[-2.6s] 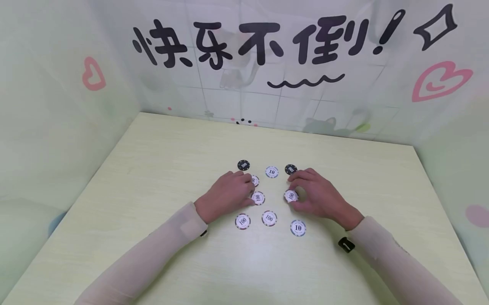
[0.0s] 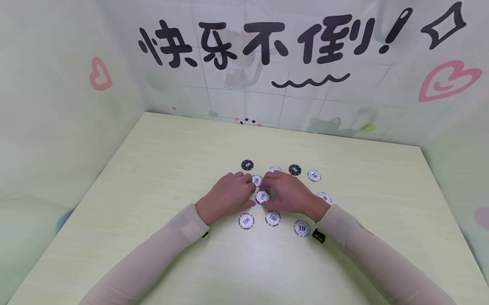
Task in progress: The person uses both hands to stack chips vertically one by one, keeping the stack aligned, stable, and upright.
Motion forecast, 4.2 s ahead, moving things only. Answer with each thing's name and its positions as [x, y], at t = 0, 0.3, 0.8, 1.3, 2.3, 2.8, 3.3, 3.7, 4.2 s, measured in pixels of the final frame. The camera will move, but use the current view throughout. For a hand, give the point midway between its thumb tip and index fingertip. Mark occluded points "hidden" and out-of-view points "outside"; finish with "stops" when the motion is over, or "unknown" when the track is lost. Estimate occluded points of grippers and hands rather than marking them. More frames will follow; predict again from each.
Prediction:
right hand: [255, 198] [257, 198] [278, 193] [298, 193] [318, 200] [319, 200] [316, 199] [315, 198] [308, 195]

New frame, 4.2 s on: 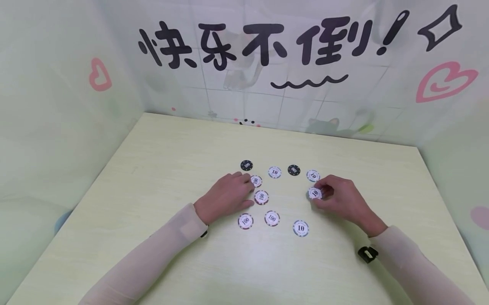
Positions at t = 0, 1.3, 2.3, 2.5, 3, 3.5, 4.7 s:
white 10 poker chip: [315, 194] [279, 191] [263, 194] stops
right hand: [307, 195] [270, 193] [256, 196] [254, 196] [254, 197] [257, 196] [290, 220]

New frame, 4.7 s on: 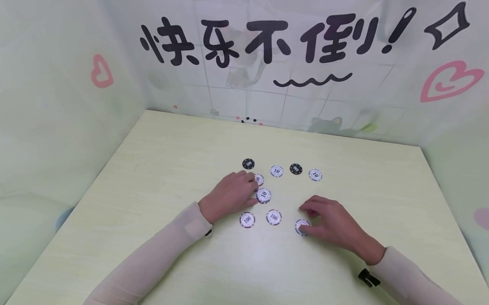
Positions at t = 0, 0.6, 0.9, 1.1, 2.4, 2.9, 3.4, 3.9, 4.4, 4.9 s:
white 10 poker chip: [303, 227] [303, 227] [303, 226] [303, 227] [299, 217] [290, 206] [279, 198] [269, 193] [265, 192] [264, 194]
right hand: [292, 220] [296, 228] [295, 229] [296, 230] [292, 219] [283, 208] [271, 199] [263, 195] [259, 194] [258, 195]

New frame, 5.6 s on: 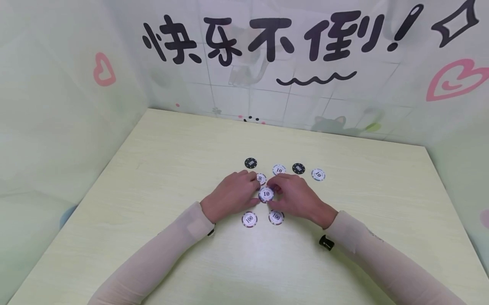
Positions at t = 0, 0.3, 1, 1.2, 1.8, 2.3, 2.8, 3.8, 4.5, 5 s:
white 10 poker chip: [318, 175] [318, 175] [318, 175] [318, 175] [318, 174] [318, 174] [318, 174] [301, 178] [280, 189] [271, 191]
right hand: [262, 194] [269, 190] [300, 176] [307, 173] [311, 174] [311, 175] [312, 176] [294, 179] [273, 189] [264, 192]

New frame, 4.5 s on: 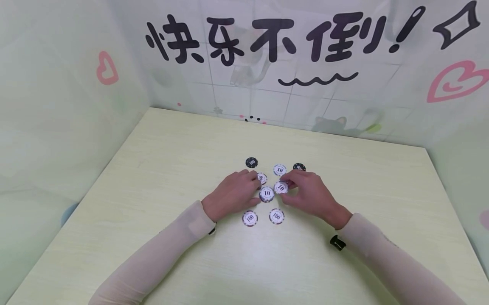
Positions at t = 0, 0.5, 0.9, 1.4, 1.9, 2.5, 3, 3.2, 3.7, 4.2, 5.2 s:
white 10 poker chip: [281, 188] [272, 191] [269, 191] stops
black poker chip: hidden hidden hidden hidden hidden [231, 197] [230, 197] [231, 197] [233, 197] [235, 197] [256, 194]
left hand: [252, 194] [252, 194] [252, 194] [252, 194] [251, 195] [231, 197] [222, 197] [221, 197] [222, 198] [224, 197] [250, 195]
right hand: [274, 188] [265, 192] [262, 194] [261, 195] [263, 193] [272, 206] [273, 202] [272, 198] stops

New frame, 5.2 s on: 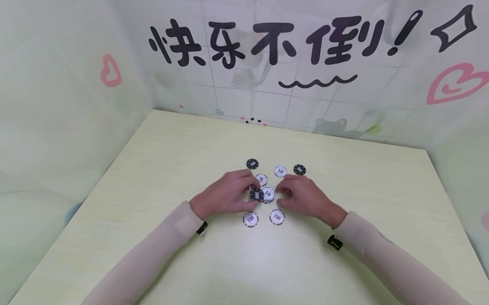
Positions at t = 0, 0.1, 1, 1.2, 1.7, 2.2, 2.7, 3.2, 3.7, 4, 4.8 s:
black poker chip: [257, 195] [258, 194] [268, 192] stops
left hand: [251, 195] [252, 195] [261, 194] [262, 194] [261, 195] [261, 195] [253, 198] [247, 215] [242, 219] stops

